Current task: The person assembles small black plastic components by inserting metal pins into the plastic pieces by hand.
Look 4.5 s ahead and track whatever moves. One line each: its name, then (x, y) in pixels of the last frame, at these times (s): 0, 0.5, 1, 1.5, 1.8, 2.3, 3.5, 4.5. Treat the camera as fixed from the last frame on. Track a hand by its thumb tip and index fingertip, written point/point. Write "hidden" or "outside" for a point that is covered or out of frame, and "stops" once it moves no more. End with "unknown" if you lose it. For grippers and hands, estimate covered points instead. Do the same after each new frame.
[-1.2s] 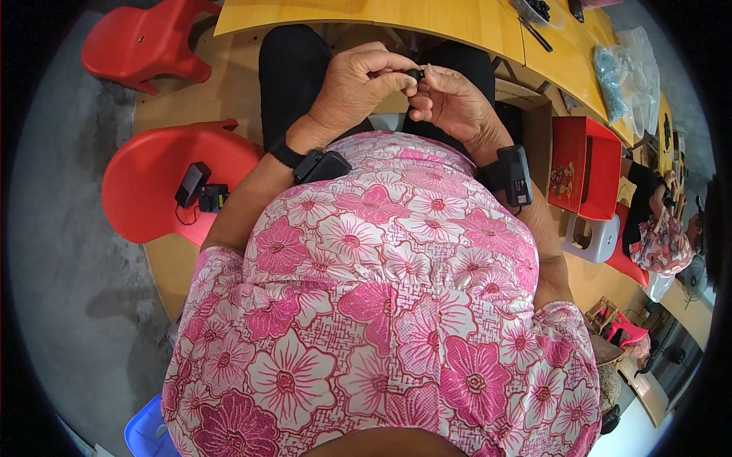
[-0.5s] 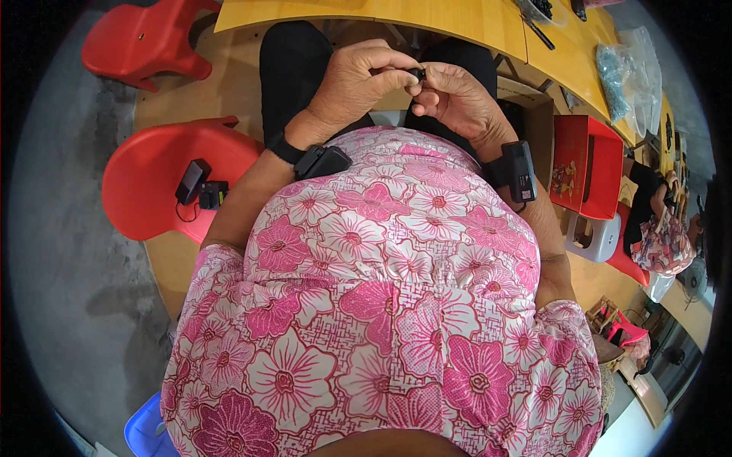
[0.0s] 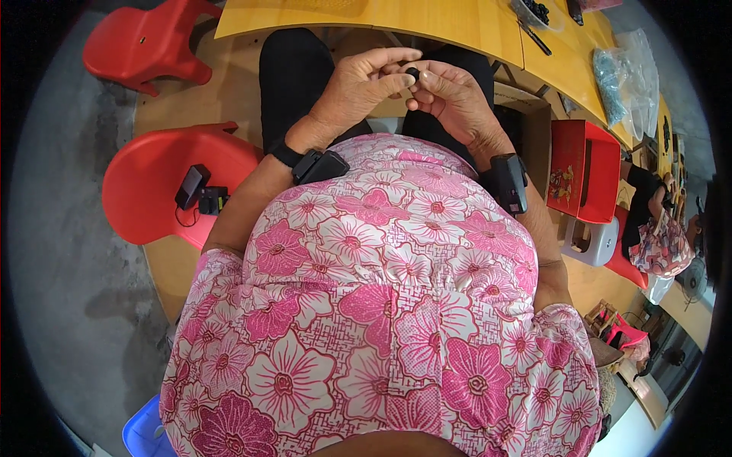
left hand: (412, 80)/(415, 61) (422, 84)/(425, 67) (415, 71)/(420, 50) (410, 79)/(421, 75) (421, 59)/(433, 54) (416, 54)/(426, 40) (398, 50)/(405, 45) (401, 46)/(406, 46)
right hand: (424, 72)/(406, 74) (413, 79)/(403, 70) (422, 61)/(413, 58) (554, 16)/(559, 15) outside outside (413, 40)/(407, 39) outside

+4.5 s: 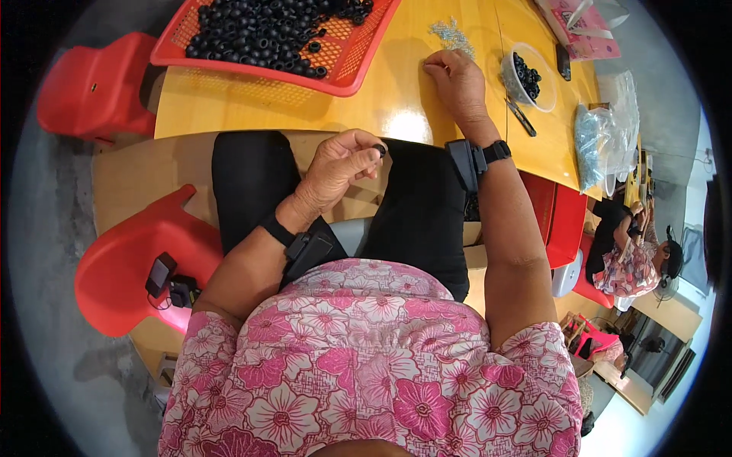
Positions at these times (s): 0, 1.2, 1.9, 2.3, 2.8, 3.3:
small round black plastic piece: (380, 150) (382, 145) (385, 140) (388, 150) (397, 147) (395, 148)
left hand: (375, 152)/(380, 147) (376, 149)/(383, 145) (368, 138)/(383, 143) (380, 148)/(388, 151) (389, 151)/(394, 150) (390, 153)/(394, 150)
right hand: (434, 66)/(431, 63) (389, 144)/(388, 139) (386, 152)/(380, 135) (390, 158)/(383, 140) (371, 29)/(358, 19) (342, 31)/(334, 23)

